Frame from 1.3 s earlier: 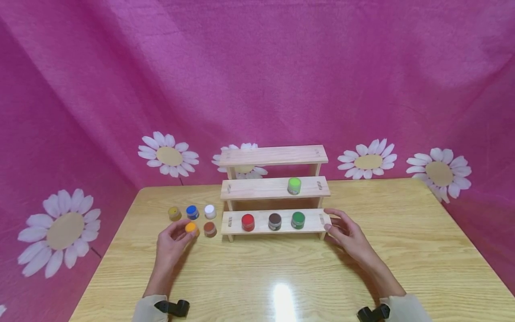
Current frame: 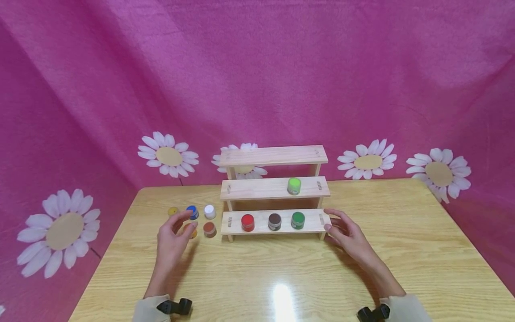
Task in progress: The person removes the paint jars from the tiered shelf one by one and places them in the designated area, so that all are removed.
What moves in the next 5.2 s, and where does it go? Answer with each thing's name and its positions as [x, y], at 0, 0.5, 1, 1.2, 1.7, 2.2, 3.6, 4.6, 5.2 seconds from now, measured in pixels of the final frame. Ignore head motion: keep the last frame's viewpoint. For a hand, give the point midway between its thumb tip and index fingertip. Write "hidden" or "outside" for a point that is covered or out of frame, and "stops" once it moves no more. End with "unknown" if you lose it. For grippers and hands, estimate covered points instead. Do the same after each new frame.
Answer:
lime green paint jar: [295, 185] [295, 185] [295, 185] [295, 185] [295, 185] [295, 185] [283, 185] [240, 198] [211, 206]
left hand: [201, 215] [223, 208] [242, 198] [250, 195] [266, 189] [280, 185] [285, 183] [243, 196] [217, 203]

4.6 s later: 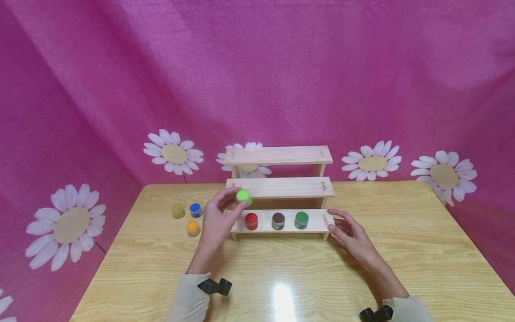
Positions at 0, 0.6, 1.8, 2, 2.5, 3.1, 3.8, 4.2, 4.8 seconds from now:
lime green paint jar: [244, 197] [216, 204] [177, 219] [176, 222] [174, 226] stops
left hand: [248, 194] [221, 201] [183, 215] [182, 219] [180, 223] [178, 220] [196, 210] [211, 211] [233, 213]

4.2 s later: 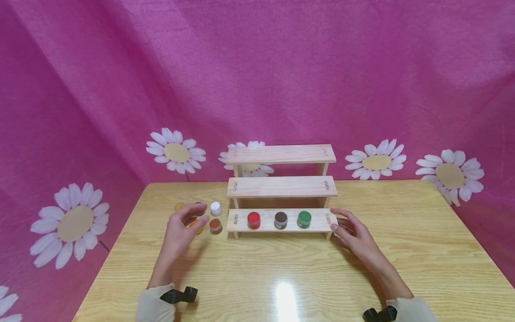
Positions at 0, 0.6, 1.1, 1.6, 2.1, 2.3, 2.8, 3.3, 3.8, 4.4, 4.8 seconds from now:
red paint jar: [253, 220] [253, 220] [253, 220] [254, 219] [250, 220] [245, 221] [228, 231] [217, 243] [214, 247] stops
left hand: [213, 210] [235, 212] [253, 216] [258, 216] [253, 216] [250, 218] [234, 227] [224, 238] [221, 242] [221, 238] [231, 228]

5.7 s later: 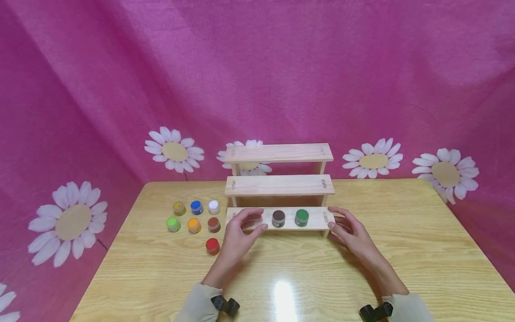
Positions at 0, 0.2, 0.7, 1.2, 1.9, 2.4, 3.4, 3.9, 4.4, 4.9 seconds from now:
dark brown paint jar: [278, 218] [278, 218] [278, 217] [276, 218] [260, 220] [240, 224] [200, 236] [191, 242] stops
left hand: [268, 216] [274, 215] [283, 213] [281, 213] [267, 217] [246, 220] [207, 232] [199, 237] [196, 239] [209, 225]

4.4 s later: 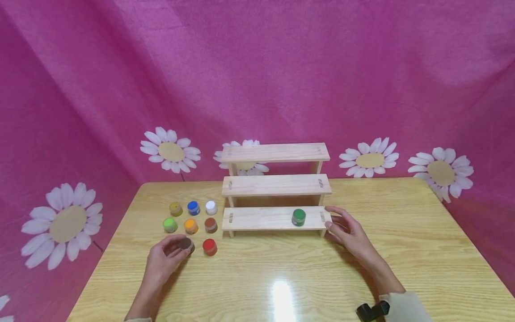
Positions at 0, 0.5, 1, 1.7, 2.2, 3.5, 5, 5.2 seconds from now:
dark green paint jar: [299, 217] [299, 217] [299, 217] [299, 217] [299, 217] [294, 219] [232, 225] [222, 225]
left hand: [193, 240] [205, 226] [234, 218] [275, 216] [294, 214] [298, 215] [239, 221] [228, 221]

